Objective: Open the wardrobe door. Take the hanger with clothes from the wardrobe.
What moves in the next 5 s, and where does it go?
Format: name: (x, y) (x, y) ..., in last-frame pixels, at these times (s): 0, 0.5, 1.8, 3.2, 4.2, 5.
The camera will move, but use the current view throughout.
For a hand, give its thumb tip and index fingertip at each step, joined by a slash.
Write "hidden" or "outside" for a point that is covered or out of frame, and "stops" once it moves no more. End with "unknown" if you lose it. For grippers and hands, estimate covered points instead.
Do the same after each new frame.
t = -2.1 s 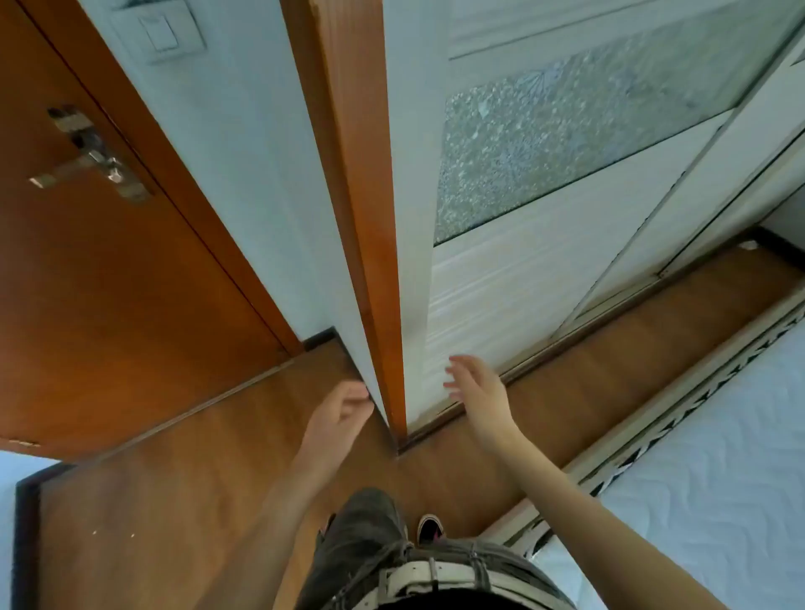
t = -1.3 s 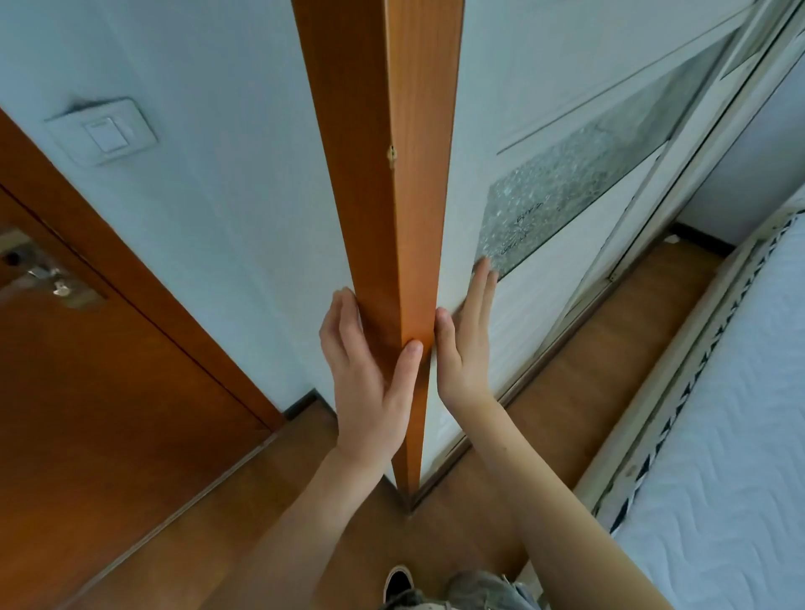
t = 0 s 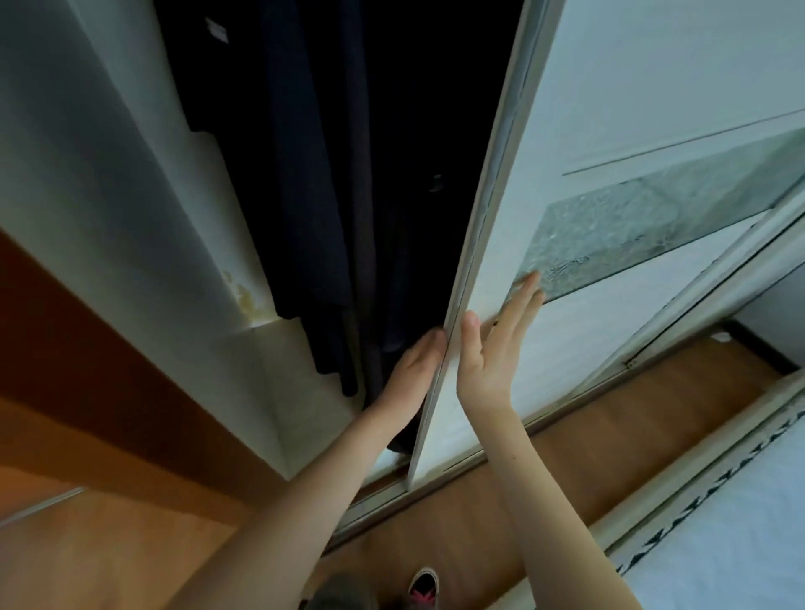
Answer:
white sliding wardrobe door: (642, 239) (729, 199) outside hidden hidden hidden
black Li-Ning T-shirt on blue hanger: (233, 138) (233, 138) hidden (272, 73) (224, 15) (310, 252)
black drawstring trousers on purple hanger: (308, 189) (308, 189) hidden (330, 147) (349, 124) (411, 241)
left hand: (451, 329)/(462, 320) (532, 303)/(539, 307) (680, 248)/(665, 261) outside outside (270, 33)/(286, 51)
right hand: (472, 306)/(531, 279) (572, 269)/(615, 250) (715, 223)/(744, 210) outside outside (380, 45)/(372, 43)

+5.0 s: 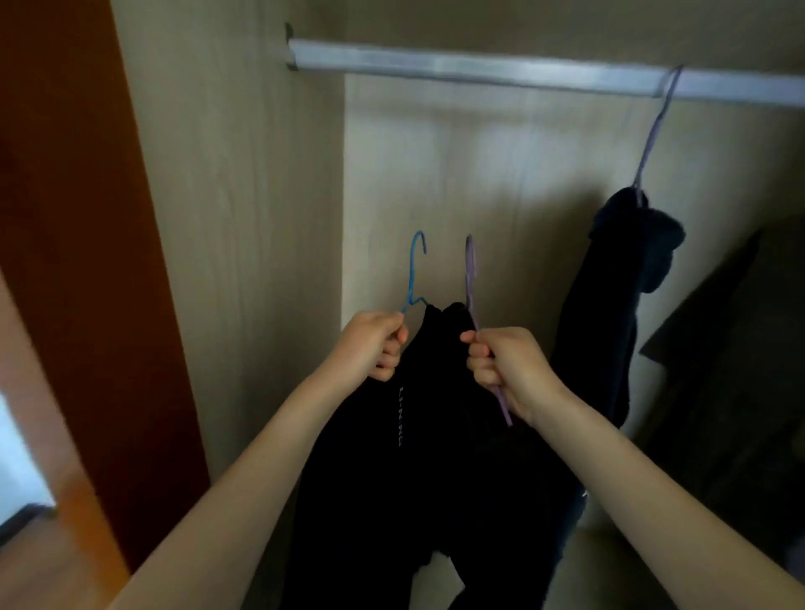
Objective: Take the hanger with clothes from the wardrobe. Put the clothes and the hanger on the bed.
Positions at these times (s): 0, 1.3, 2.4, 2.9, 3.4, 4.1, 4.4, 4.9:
black Li-Ning T-shirt on blue hanger: (365, 478) outside hidden hidden hidden hidden hidden hidden
black drawstring trousers on purple hanger: (503, 491) outside hidden hidden hidden hidden hidden hidden
right hand: (476, 340)/(464, 341) outside unknown

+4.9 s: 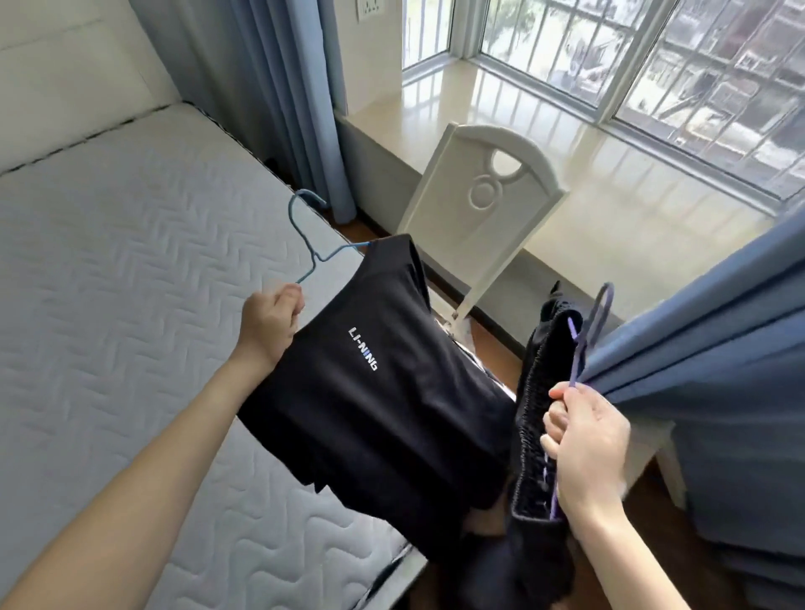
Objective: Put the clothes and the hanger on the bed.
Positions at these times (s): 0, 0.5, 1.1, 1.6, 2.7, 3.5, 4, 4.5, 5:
black Li-Ning T-shirt on blue hanger: (384, 409) (299, 352) (295, 364) (305, 373) (366, 383) stops
black drawstring trousers on purple hanger: (535, 516) (418, 380) (386, 345) (388, 342) outside outside (187, 559) (208, 516) (223, 491)
left hand: (294, 289)/(296, 313) (235, 249)/(234, 264) (251, 296)/(253, 305) (255, 304)/(255, 302) outside outside outside (10, 564)/(12, 544) (7, 561)/(7, 541)
right hand: (567, 391)/(551, 396) (333, 283)/(319, 281) (296, 314)/(287, 315) (306, 315)/(297, 316) outside outside (5, 507)/outside (77, 432)/(62, 437) (101, 418)/(109, 417)

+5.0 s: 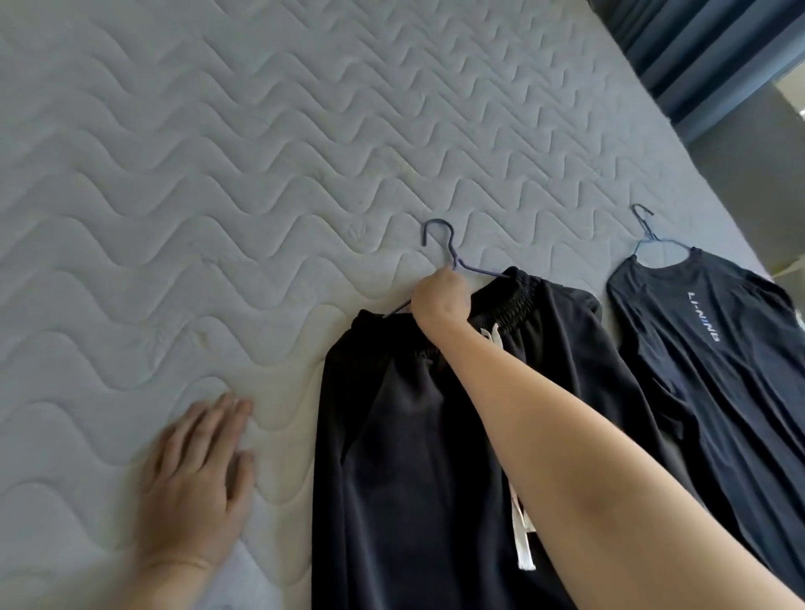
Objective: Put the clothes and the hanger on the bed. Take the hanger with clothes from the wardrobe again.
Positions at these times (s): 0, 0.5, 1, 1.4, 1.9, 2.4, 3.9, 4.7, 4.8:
black drawstring trousers on purple hanger: (465, 478) (479, 513) outside stops
left hand: (242, 448)/(240, 405) (244, 441)/(256, 421) unknown
right hand: (438, 286)/(432, 289) (483, 306)/(467, 334) unknown

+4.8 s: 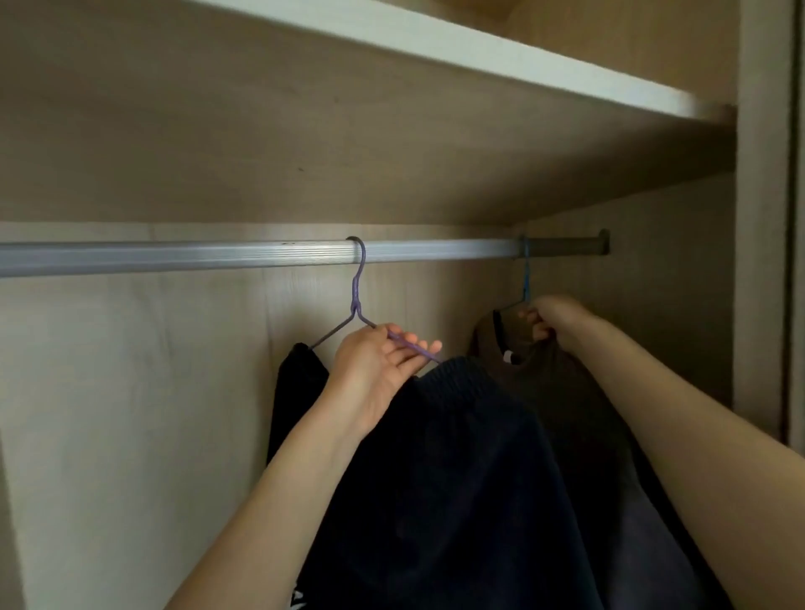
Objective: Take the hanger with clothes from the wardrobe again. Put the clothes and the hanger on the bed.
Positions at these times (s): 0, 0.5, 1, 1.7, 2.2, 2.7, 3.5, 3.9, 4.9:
navy shorts on purple hanger: (434, 497) (378, 449) outside hidden hidden hidden hidden hidden hidden
gray T-shirt on blue hanger: (597, 465) (515, 449) outside hidden hidden hidden hidden hidden hidden
left hand: (391, 333)/(399, 331) (396, 296)/(391, 309) outside unknown
right hand: (535, 310)/(522, 320) (502, 312)/(493, 310) (417, 546)/(421, 560) unknown

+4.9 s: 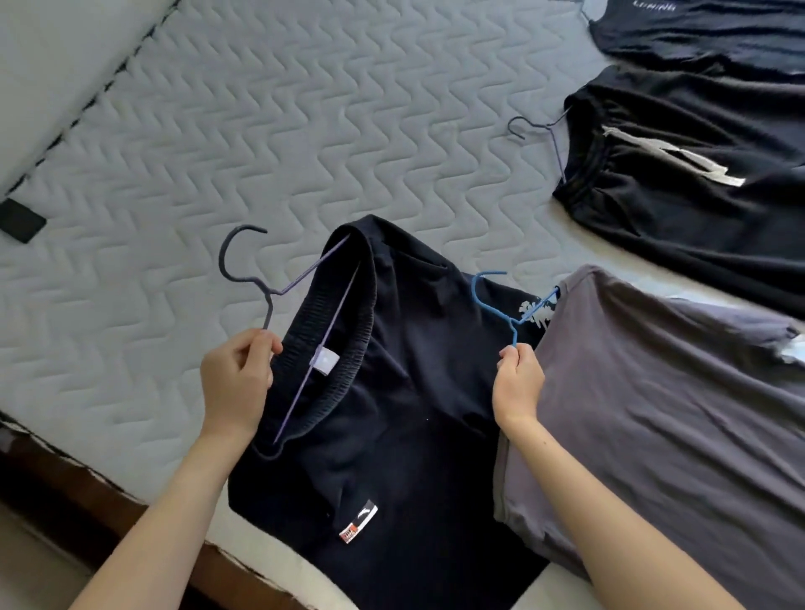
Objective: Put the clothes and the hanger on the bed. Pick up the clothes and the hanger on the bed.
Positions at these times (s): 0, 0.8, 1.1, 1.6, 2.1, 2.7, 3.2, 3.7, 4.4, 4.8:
navy shorts on purple hanger: (396, 415) (332, 338) (335, 334) (347, 338) (338, 337) (258, 344) (258, 344) (258, 344) (258, 344) hidden
gray T-shirt on blue hanger: (673, 440) (638, 422) (614, 412) (588, 404) (612, 401) (677, 454) stops
left hand: (267, 341)/(282, 357) (177, 266)/(194, 275) (178, 272)/(193, 278) (190, 280)/(197, 289) (200, 286)/(193, 299) (98, 423)/(123, 431) outside outside outside unknown
right hand: (513, 351)/(500, 360) (479, 351)/(465, 360) (470, 353)/(459, 363) (467, 355)/(466, 371) (465, 357)/(470, 365) (432, 535)/(391, 528) outside unknown

